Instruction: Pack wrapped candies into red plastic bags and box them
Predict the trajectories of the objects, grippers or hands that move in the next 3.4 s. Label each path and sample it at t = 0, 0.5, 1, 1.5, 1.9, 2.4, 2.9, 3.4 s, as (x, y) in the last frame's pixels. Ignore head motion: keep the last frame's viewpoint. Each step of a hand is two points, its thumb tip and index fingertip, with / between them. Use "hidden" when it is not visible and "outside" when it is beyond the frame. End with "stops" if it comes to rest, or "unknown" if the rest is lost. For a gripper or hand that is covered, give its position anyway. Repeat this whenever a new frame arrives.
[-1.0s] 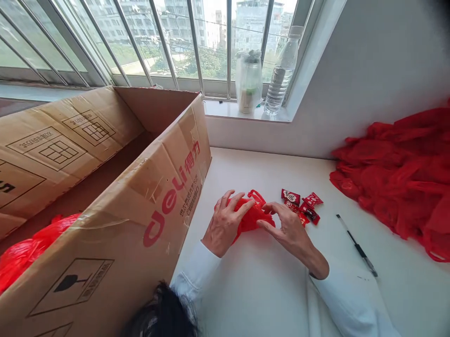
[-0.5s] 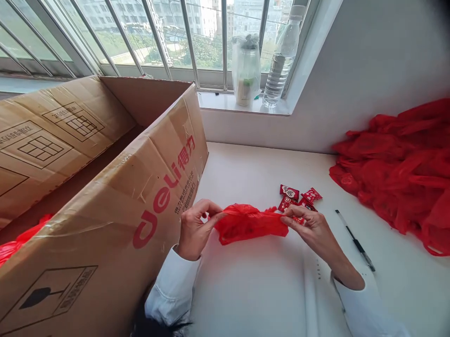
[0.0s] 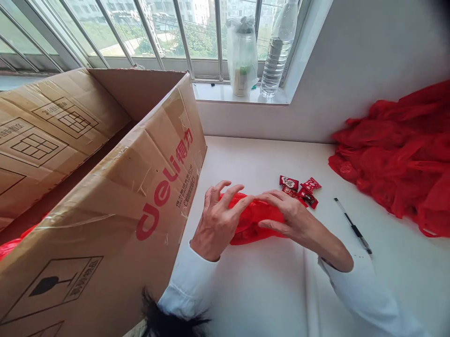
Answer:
red plastic bag of candies: (252, 221) (259, 222) (249, 229) (255, 238) (250, 232) (247, 243) (252, 239) (242, 242)
left hand: (237, 207)/(254, 203) (217, 204)/(219, 205) (221, 237)/(236, 246) (236, 245)/(239, 232) (241, 251)/(229, 259) (225, 264)/(228, 243) (230, 247)/(239, 228) (205, 258)/(224, 227)
right hand: (261, 220)/(254, 205) (306, 213)/(311, 216) (266, 227)/(255, 242) (271, 259)/(262, 233) (277, 245)/(282, 236) (272, 252)/(283, 260) (276, 250)/(286, 253) (260, 238)/(260, 238)

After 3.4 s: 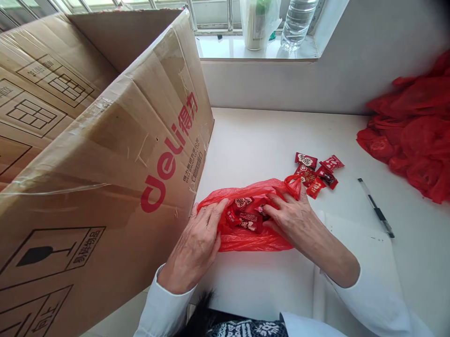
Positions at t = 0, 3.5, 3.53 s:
red plastic bag of candies: (249, 217) (270, 272) (270, 274)
right hand: (267, 214)/(267, 214) (291, 218)/(286, 231) (293, 226)/(288, 239)

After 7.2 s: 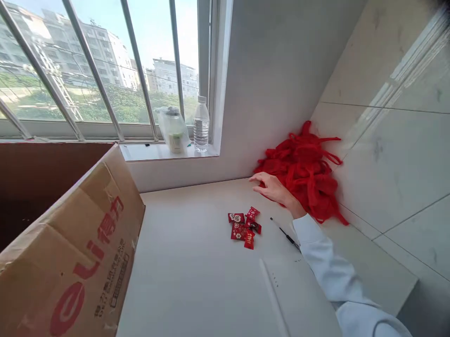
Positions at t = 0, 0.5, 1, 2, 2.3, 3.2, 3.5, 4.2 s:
red plastic bag of candies: hidden (306, 189) (311, 202) outside (208, 320) (215, 317) (202, 326) (204, 325)
right hand: (252, 188)/(249, 183) (307, 177)/(312, 173) (318, 188)/(314, 195) outside (245, 287)/(253, 292) (267, 267)/(263, 249) (220, 328)/outside outside/(237, 303)

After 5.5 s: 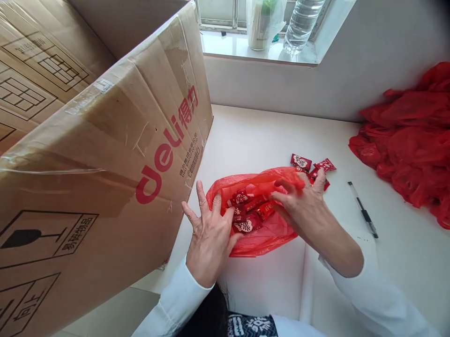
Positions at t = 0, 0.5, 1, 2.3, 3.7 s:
left hand: (234, 230)/(235, 209) (231, 220)/(229, 214) (232, 210)/(225, 217) (216, 223)/(228, 206) (232, 220)/(231, 203)

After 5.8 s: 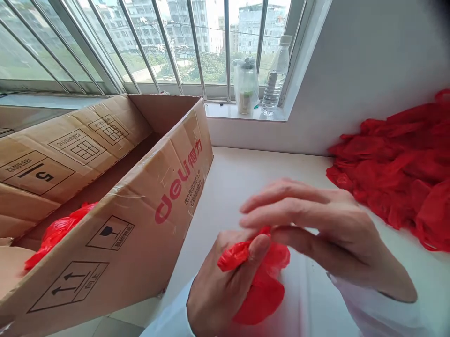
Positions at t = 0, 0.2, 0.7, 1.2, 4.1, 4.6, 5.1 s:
red plastic bag of candies: (260, 281) (253, 272) (237, 264) (242, 261) hidden hidden hidden
left hand: (263, 235)/(282, 249) (254, 228)/(272, 233) (255, 265)/(253, 262) (233, 238)/(243, 246) unknown
right hand: (266, 248)/(239, 239) (266, 224)/(258, 222) (281, 312)/(269, 307) (242, 243)/(226, 235) unknown

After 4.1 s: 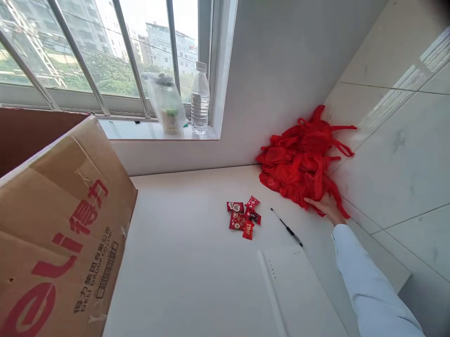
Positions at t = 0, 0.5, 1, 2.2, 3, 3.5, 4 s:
red plastic bag of candies: hidden hidden hidden (216, 316) (206, 322) outside outside

